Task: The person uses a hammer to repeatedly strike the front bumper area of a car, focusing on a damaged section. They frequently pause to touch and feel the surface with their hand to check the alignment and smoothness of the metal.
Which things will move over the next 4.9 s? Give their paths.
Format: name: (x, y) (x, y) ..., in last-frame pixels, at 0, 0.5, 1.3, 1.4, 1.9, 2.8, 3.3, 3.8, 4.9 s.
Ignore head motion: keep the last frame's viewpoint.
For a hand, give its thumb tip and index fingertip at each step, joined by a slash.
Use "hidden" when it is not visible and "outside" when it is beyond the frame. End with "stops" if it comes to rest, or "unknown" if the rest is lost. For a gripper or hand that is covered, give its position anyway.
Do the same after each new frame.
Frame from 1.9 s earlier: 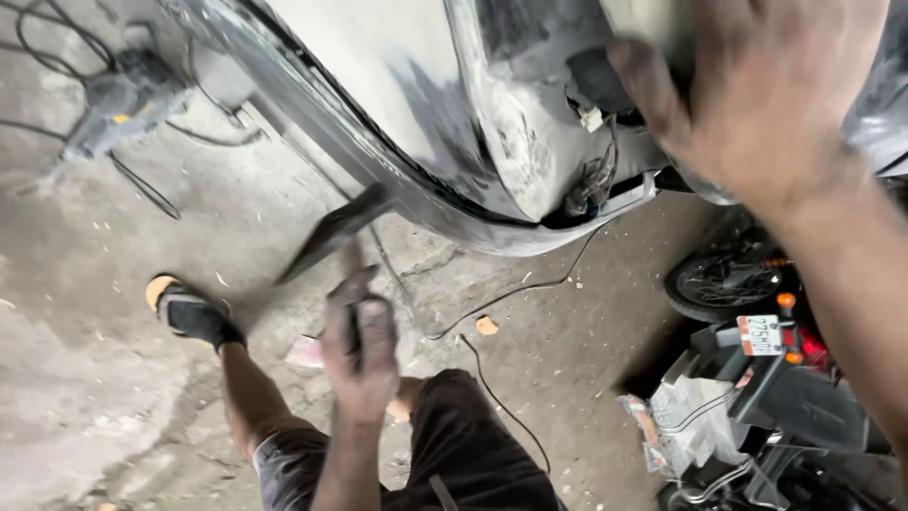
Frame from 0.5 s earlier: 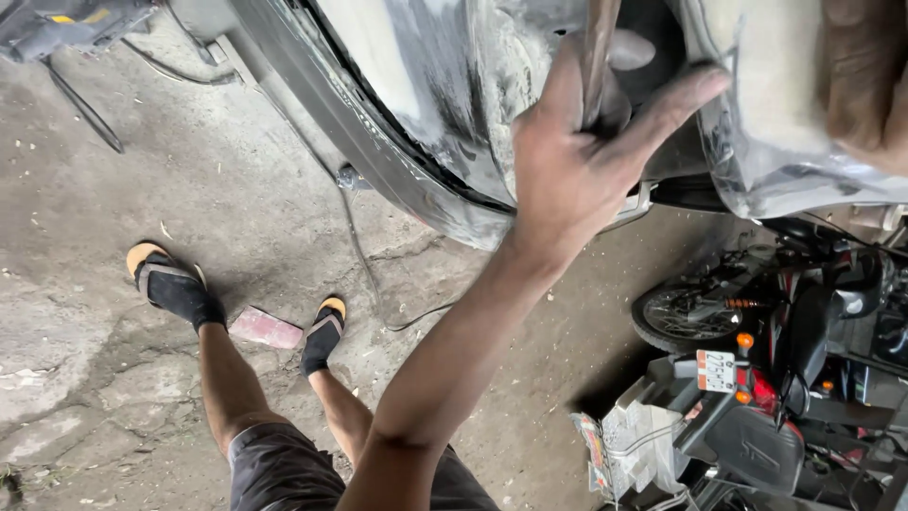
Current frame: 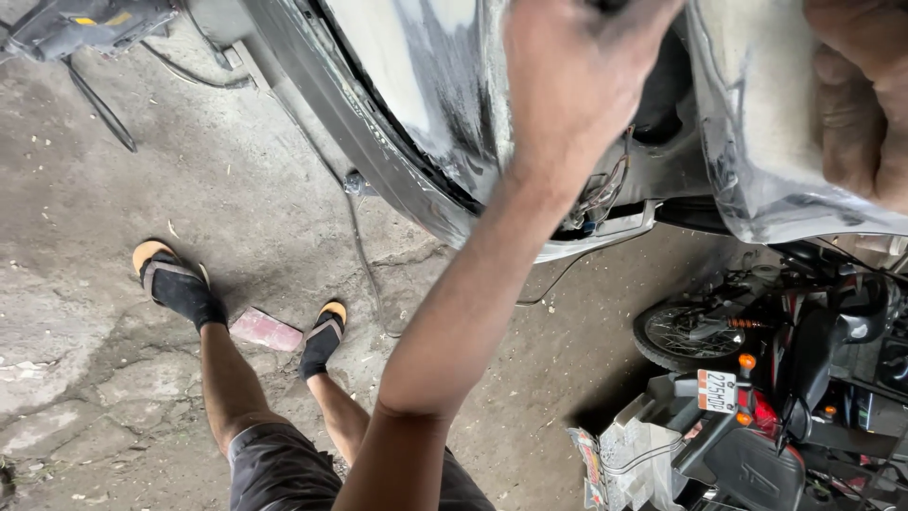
metal body hammer with wooden handle: (610, 6) (633, 99) (613, 140) (653, 121) (638, 121) (609, 116) (613, 112) (626, 141) (625, 139)
left hand: outside (646, 187)/(639, 145) (639, 210)/(627, 178) (643, 202)/(627, 179) (648, 198)/(624, 178) (638, 198)/(617, 188) (628, 190)/(608, 185) (610, 254)/(597, 191) (615, 258)/(600, 252)

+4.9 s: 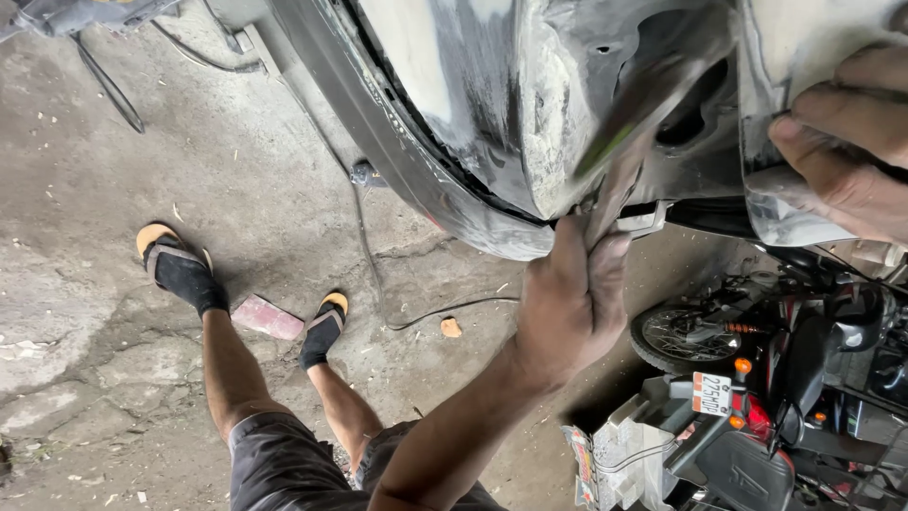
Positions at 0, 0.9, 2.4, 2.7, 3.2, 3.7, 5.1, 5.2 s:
metal body hammer with wooden handle: (633, 139) (653, 133) (609, 158) (617, 151) (618, 142) (603, 127) (669, 172) (642, 175)
left hand: (622, 250)/(606, 247) (631, 242)/(610, 228) (625, 236)/(606, 234) (630, 233)/(603, 223) (629, 226)/(604, 222) (626, 219)/(604, 226) (628, 263)/(616, 244) (635, 258)/(611, 257)
right hand: (782, 155)/(786, 138) (780, 153)/(784, 131) (765, 153)/(768, 158) (764, 164)/(761, 154) (770, 161)/(771, 165) (774, 165)/(779, 172) (777, 151)/(772, 133) (776, 157)/(766, 145)

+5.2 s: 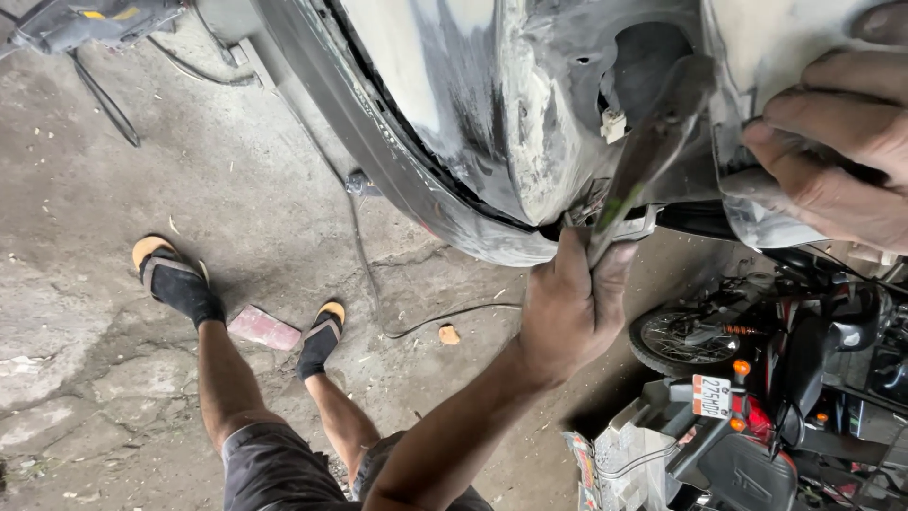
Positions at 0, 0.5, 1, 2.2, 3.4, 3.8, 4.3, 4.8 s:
metal body hammer with wooden handle: (638, 170) (642, 153) (613, 169) (637, 164) (624, 158) (621, 161) (613, 154) (630, 125)
left hand: (632, 254)/(609, 253) (630, 247)/(601, 254) (617, 260)/(597, 231) (631, 252)/(605, 259) (628, 247)/(603, 233) (623, 245)/(605, 220) (620, 241)/(599, 222) (626, 234)/(604, 235)
right hand: (771, 152)/(761, 139) (763, 165)/(778, 147) (759, 191)/(781, 148) (749, 187)/(781, 138) (751, 196)/(784, 146) (751, 197)/(782, 142) (758, 186)/(781, 139) (751, 189)/(770, 144)

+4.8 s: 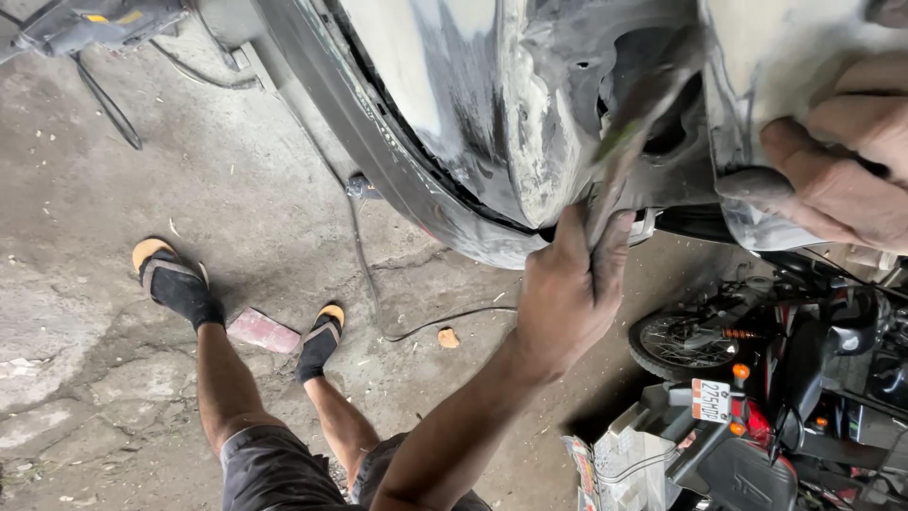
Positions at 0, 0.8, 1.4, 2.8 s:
metal body hammer with wooden handle: (634, 125) (635, 127) (611, 155) (629, 133)
right hand: (754, 190)/(774, 145) (747, 187)/(781, 155) (749, 186)/(775, 160) (775, 155)/(772, 118)

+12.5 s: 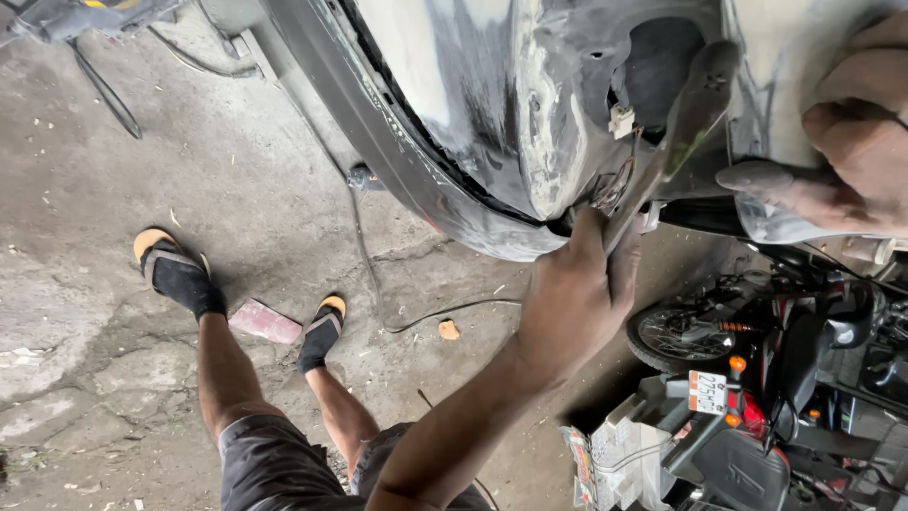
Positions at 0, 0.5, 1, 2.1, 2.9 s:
metal body hammer with wooden handle: (670, 153) (658, 146) (658, 152) (694, 51) (676, 121)
left hand: (640, 246)/(614, 252) (636, 238)/(609, 247) (638, 240)/(607, 250) (682, 141)/(633, 124) (692, 255)/(625, 213)

